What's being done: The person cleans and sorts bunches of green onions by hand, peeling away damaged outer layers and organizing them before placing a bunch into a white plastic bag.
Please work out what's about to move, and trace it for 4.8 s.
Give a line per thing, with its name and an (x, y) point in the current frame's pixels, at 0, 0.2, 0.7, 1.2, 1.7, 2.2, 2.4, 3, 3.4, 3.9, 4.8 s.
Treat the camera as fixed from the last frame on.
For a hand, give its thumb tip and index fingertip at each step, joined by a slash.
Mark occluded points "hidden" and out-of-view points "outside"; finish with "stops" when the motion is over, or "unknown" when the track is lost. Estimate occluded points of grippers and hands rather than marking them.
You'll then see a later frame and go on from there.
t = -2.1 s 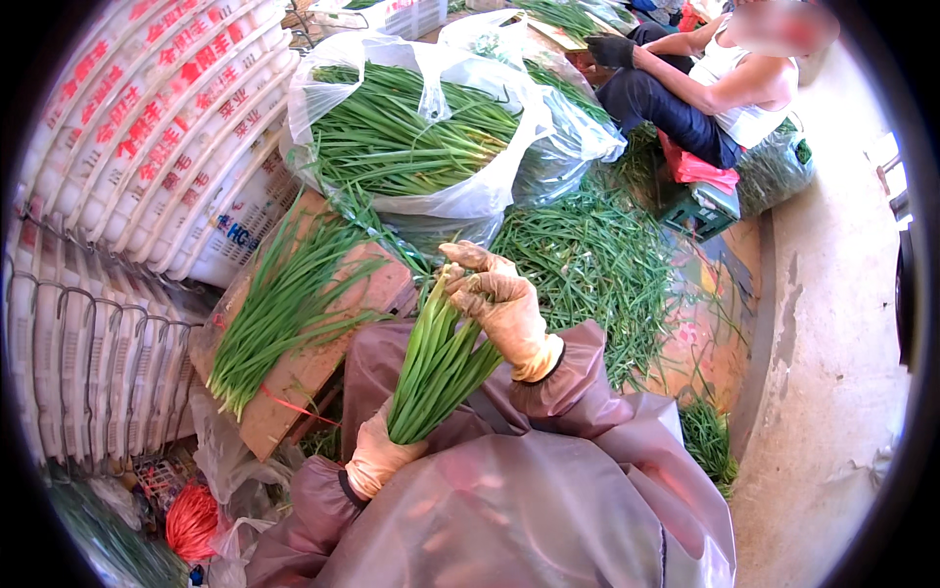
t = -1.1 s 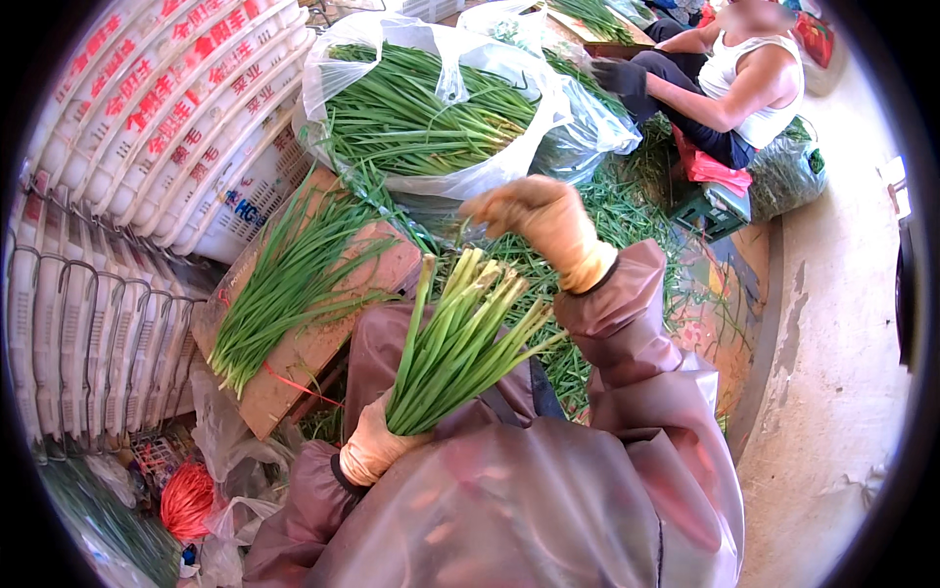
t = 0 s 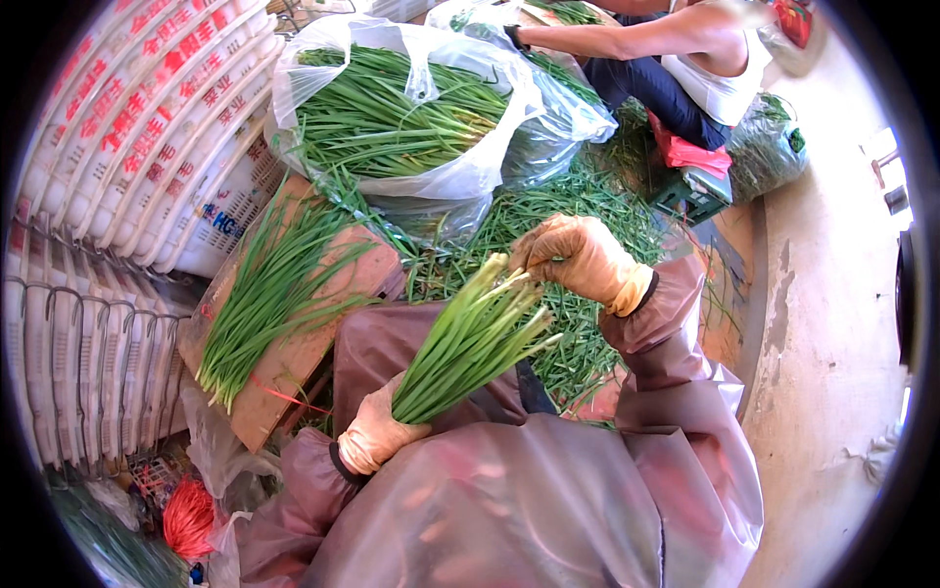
bunch of green onions: (463, 345) (430, 346) (385, 327) (427, 247) (353, 228) (271, 316) (274, 345) (302, 329) (301, 337) (300, 327) (293, 325)
left hand: (430, 423)/(426, 381) (415, 433)/(415, 399) (395, 435)/(409, 394) (409, 434)/(419, 412) (270, 430)/(273, 422) (194, 378)/(219, 325) (253, 379)/(300, 334) (287, 340)/(321, 315) (288, 342)/(349, 323) (284, 326)/(342, 314) (300, 333)/(331, 307)
right hand: (534, 274)/(529, 265) (643, 217)/(642, 211) (498, 381)/(445, 336) (406, 224)/(359, 193) (381, 76)/(349, 55) (266, 222)/(220, 192) (265, 298)/(236, 268) (304, 280)/(298, 267) (295, 293)/(291, 274) (302, 282)/(297, 271) (336, 235)/(334, 257)

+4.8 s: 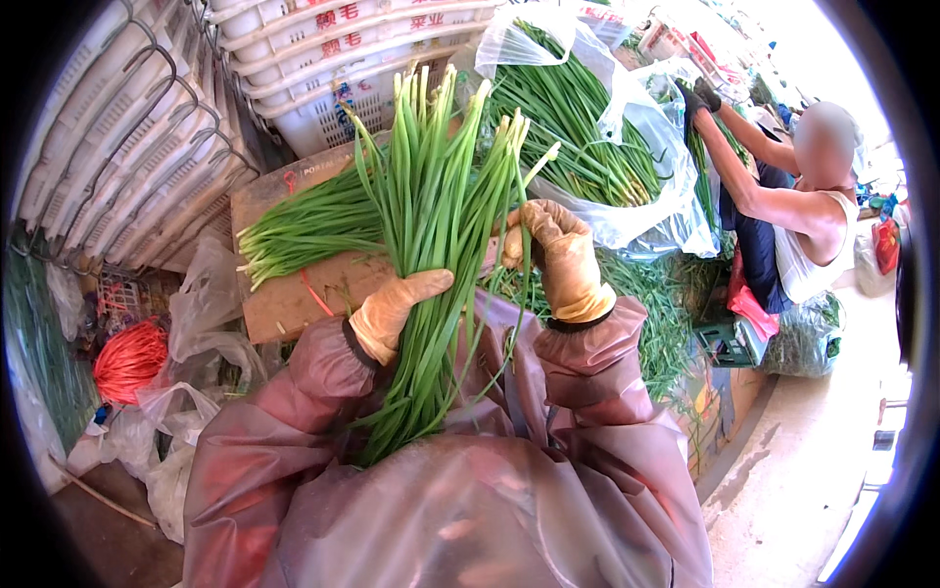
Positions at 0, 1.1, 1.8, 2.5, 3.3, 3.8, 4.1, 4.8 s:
bunch of green onions: (436, 257) (436, 262) (431, 275) (483, 260) (362, 228) (279, 214) (333, 213) (356, 192)
left hand: (453, 272)/(478, 263) (446, 290)/(471, 297) (414, 351)/(451, 335) (477, 365)/(493, 362) (346, 236)/(351, 189) (207, 233)/(244, 196) (205, 293)/(221, 269) (308, 265)/(288, 198)
right hand: (526, 207)/(507, 222) (500, 257)/(483, 225) (767, 194)/(738, 175) (544, 322)/(441, 239) (411, 294)/(409, 190) (319, 235)/(293, 169) (332, 221)/(288, 190) (337, 230)/(304, 194)

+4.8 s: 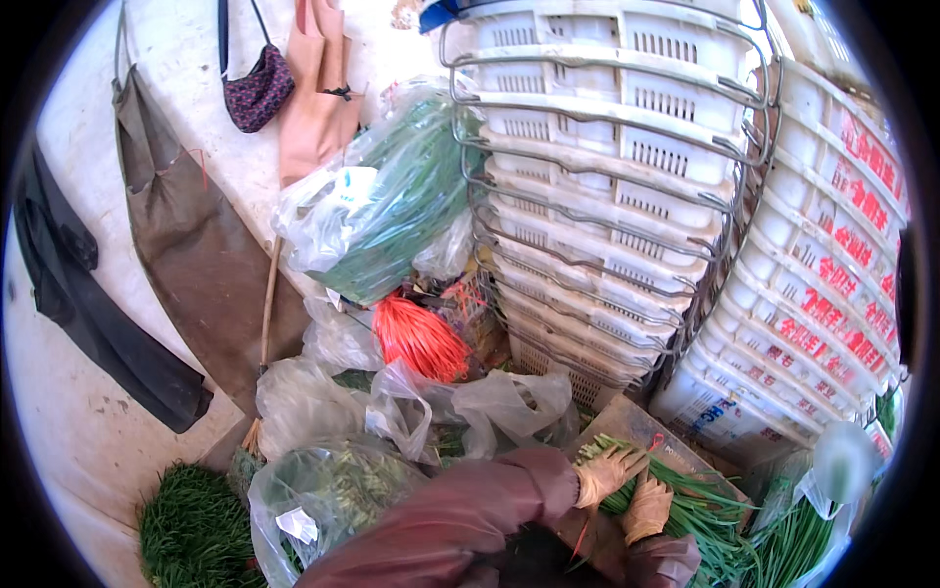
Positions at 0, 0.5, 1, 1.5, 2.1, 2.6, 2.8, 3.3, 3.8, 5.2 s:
handful of untrimmed green onions: hidden hidden hidden hidden hidden hidden hidden (786, 573) (784, 574) outside
left hand: (603, 504)/(648, 458) (625, 480)/(635, 463) (618, 474)/(623, 458) (618, 469)/(619, 464) (602, 474)/(632, 450) (573, 527)/(654, 479) (578, 530)/(659, 485) (647, 568)/(705, 530) (637, 586)/(679, 575) outside
right hand: (634, 501)/(652, 461) (641, 508)/(656, 477) (650, 494)/(658, 465) (701, 520)/(708, 492) outside unknown

